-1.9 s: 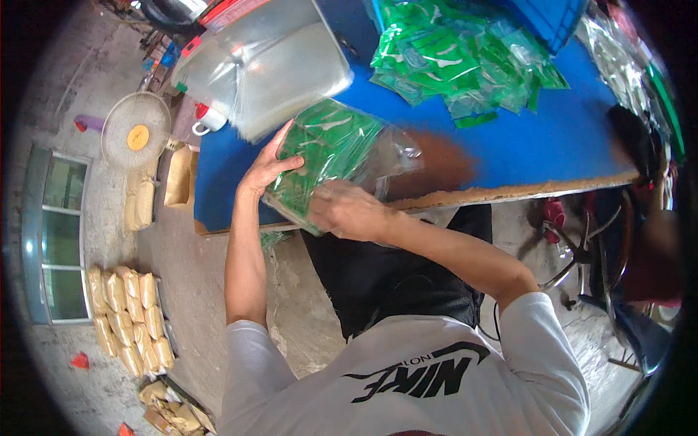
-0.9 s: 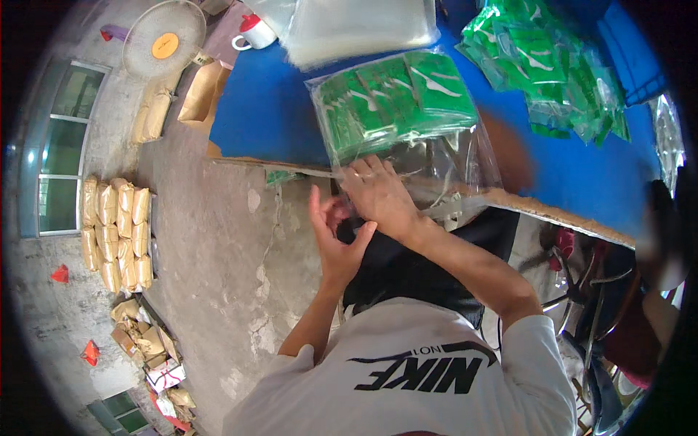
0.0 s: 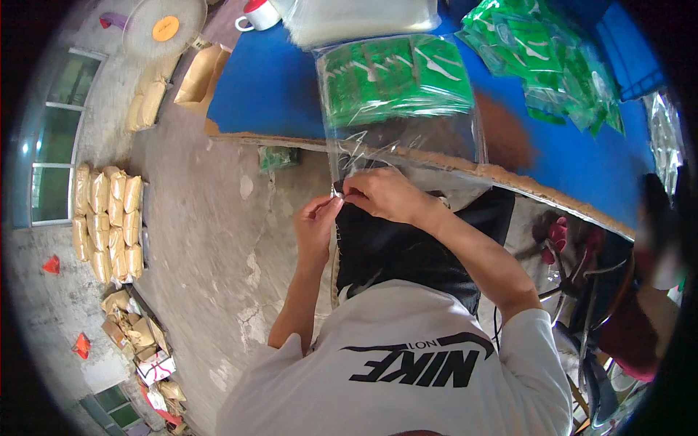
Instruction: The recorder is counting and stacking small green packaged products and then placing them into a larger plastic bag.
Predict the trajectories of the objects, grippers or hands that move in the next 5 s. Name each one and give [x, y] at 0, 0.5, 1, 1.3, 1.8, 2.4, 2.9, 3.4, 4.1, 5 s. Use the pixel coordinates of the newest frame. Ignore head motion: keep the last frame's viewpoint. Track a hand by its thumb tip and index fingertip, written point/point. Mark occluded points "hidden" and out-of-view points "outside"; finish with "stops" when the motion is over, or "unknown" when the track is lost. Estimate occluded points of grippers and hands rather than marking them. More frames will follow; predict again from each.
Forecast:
large clear plastic bag filled with green packets: [398, 100] [402, 99] [408, 98] [409, 98] [410, 99] [411, 97] [407, 48] [415, 63] [417, 126] [411, 136]
left hand: [338, 201]/[336, 195] [353, 72]/[321, 60] [375, 82]/[338, 52] [376, 86]/[343, 52] [329, 161]/[343, 153] [334, 157]/[333, 155] [259, 8]/[270, 9] [294, 5]/[310, 9] [309, 119]/[318, 138] [298, 119]/[297, 124]
right hand: [352, 201]/[350, 192] [357, 204]/[359, 198] [542, 313]/[549, 313] [517, 176]/[520, 160] [494, 172]/[486, 159] [507, 156]/[505, 148] [530, 4]/[532, 2] [525, 18]/[520, 22] [509, 130]/[494, 152] [385, 102]/[404, 85]

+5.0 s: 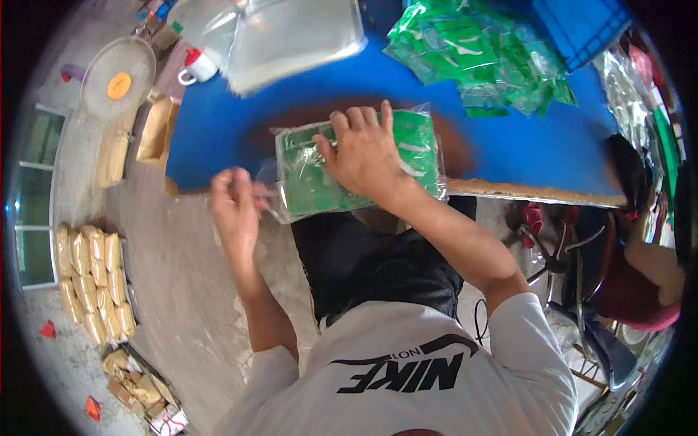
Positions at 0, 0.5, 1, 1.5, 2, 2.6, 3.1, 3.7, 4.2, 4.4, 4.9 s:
large clear plastic bag filled with green packets: [354, 163] [343, 176] [356, 177] [365, 189] [267, 273] [245, 225] stops
left hand: [243, 170]/[245, 173] [286, 177]/[260, 173] [297, 192]/[297, 184] [281, 196]/[317, 193] [276, 271]/[278, 264] [276, 223]/[297, 211] [505, 285]/[528, 299] [514, 328]/[517, 349] [503, 330]/[501, 351] [495, 280]/[499, 302] [304, 250]/[286, 247]
right hand: [321, 137]/[339, 115] [375, 147]/[388, 105] [423, 138]/[449, 101] [425, 144]/[421, 146] [360, 231]/[364, 218] [423, 167]/[429, 168] [165, 232]/[177, 211] [162, 201]/[173, 176] [148, 171]/[149, 151] [255, 111]/[266, 97] [457, 38]/[485, 21]

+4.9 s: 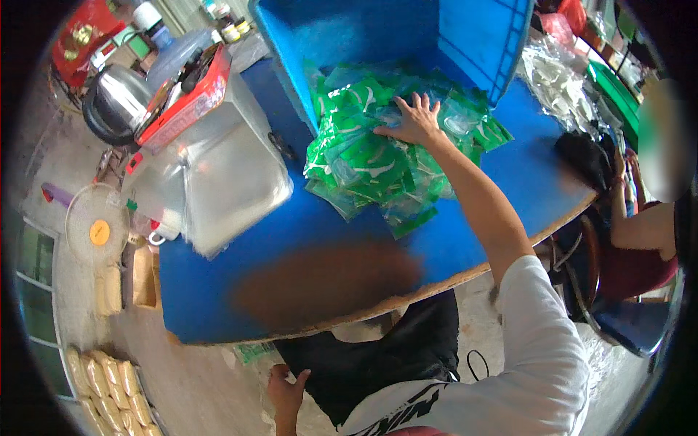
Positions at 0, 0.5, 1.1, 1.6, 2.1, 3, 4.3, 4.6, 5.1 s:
stack of small green packets: hidden hidden hidden [332, 263] [287, 300] [309, 313] [323, 315] [311, 337] [306, 325]
loose heap of small green packets: [393, 142] [380, 185] [380, 189] [410, 173] [401, 170] [360, 206] [351, 215] [358, 219] [358, 219]
left hand: [303, 371]/[287, 371] [328, 424]/[326, 426] [339, 317]/[340, 315] [312, 315]/[325, 293] [295, 320]/[290, 309] [323, 332]/[318, 321] [335, 340]/[328, 323] [330, 357]/[324, 329] [326, 350]/[293, 330]
right hand: [377, 134]/[399, 99] [361, 182]/[378, 141] [371, 308]/[361, 264] [352, 264]/[350, 270] [331, 246]/[335, 207] [336, 267]/[332, 233] [338, 242]/[344, 214] [361, 296]/[363, 286] [333, 214]/[324, 197]

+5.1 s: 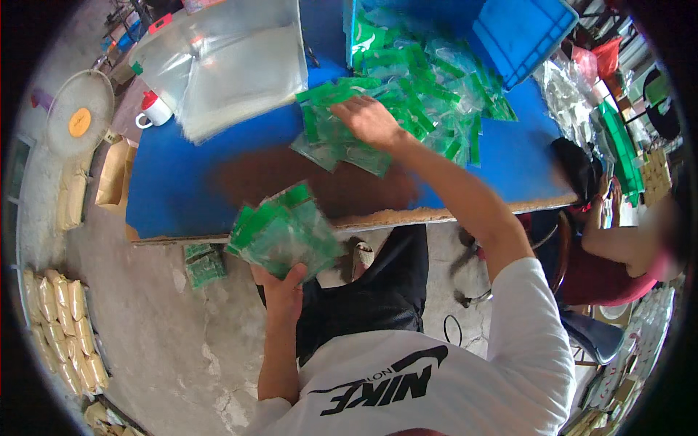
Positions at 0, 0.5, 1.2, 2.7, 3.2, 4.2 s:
left hand: [301, 263]/[267, 237] [304, 262]/[288, 241] [298, 260]/[290, 241] [293, 261]/[282, 238] [302, 265]/[285, 231] [288, 269]/[262, 234]
right hand: [339, 126]/[335, 108] [335, 144]/[335, 117] [330, 207]/[322, 179] [361, 191]/[367, 162] [370, 197]/[362, 193] [378, 160]/[382, 140]

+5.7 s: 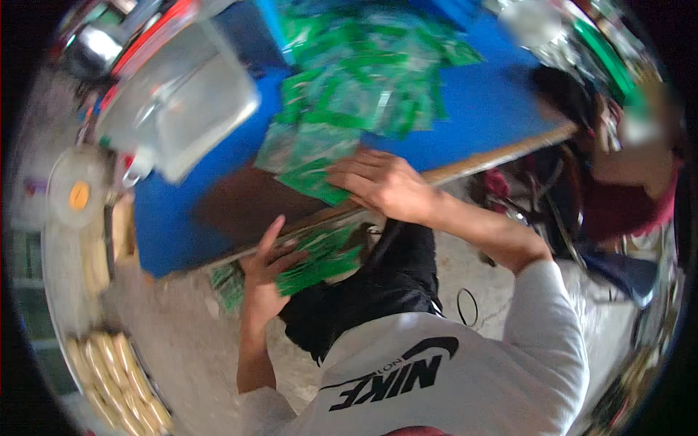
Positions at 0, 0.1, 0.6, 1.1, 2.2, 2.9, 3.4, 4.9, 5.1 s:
stack of small green packets: [316, 259] [322, 265] [264, 258] [284, 244] [290, 243] [276, 243] [276, 248] [276, 244] [263, 266]
left hand: [305, 267]/[302, 247] [311, 277]/[308, 257] [286, 285]/[269, 265] [296, 273]/[288, 250] [295, 271]/[296, 244] [284, 278]/[279, 253] [285, 275]/[278, 250] [279, 290]/[266, 252] [264, 294]/[259, 268]
right hand: [352, 198]/[333, 178] [352, 233]/[336, 219] [314, 219]/[311, 190] [314, 227]/[308, 209] [332, 164]/[331, 134] [284, 186]/[286, 179] [363, 215]/[329, 176] [297, 212]/[290, 202] [316, 181]/[318, 177]

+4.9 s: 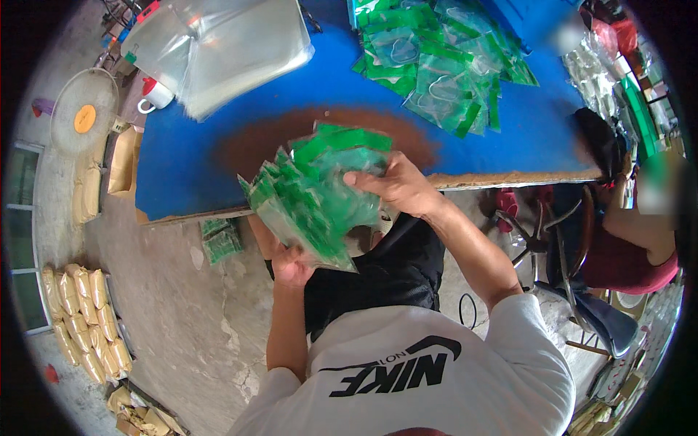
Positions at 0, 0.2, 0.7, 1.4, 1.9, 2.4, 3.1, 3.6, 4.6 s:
stack of small green packets: [309, 202] [280, 220] [331, 169] [313, 123] [313, 133] [317, 130] [312, 192] [297, 189] [312, 214]
left hand: [296, 251]/[290, 207] [274, 250]/[274, 222] [285, 201]/[284, 200] [309, 162]/[298, 126] [324, 164]/[316, 136] [322, 159]/[309, 128] [306, 219]/[306, 195] [283, 213]/[297, 193] [298, 253]/[306, 225]
right hand: [349, 174]/[339, 162] [372, 149]/[372, 145] [375, 172]/[371, 164] [341, 176]/[349, 117] [342, 166]/[361, 121] [341, 172]/[361, 127] [411, 88]/[437, 63] [378, 137]/[395, 109] [387, 185]/[390, 162]

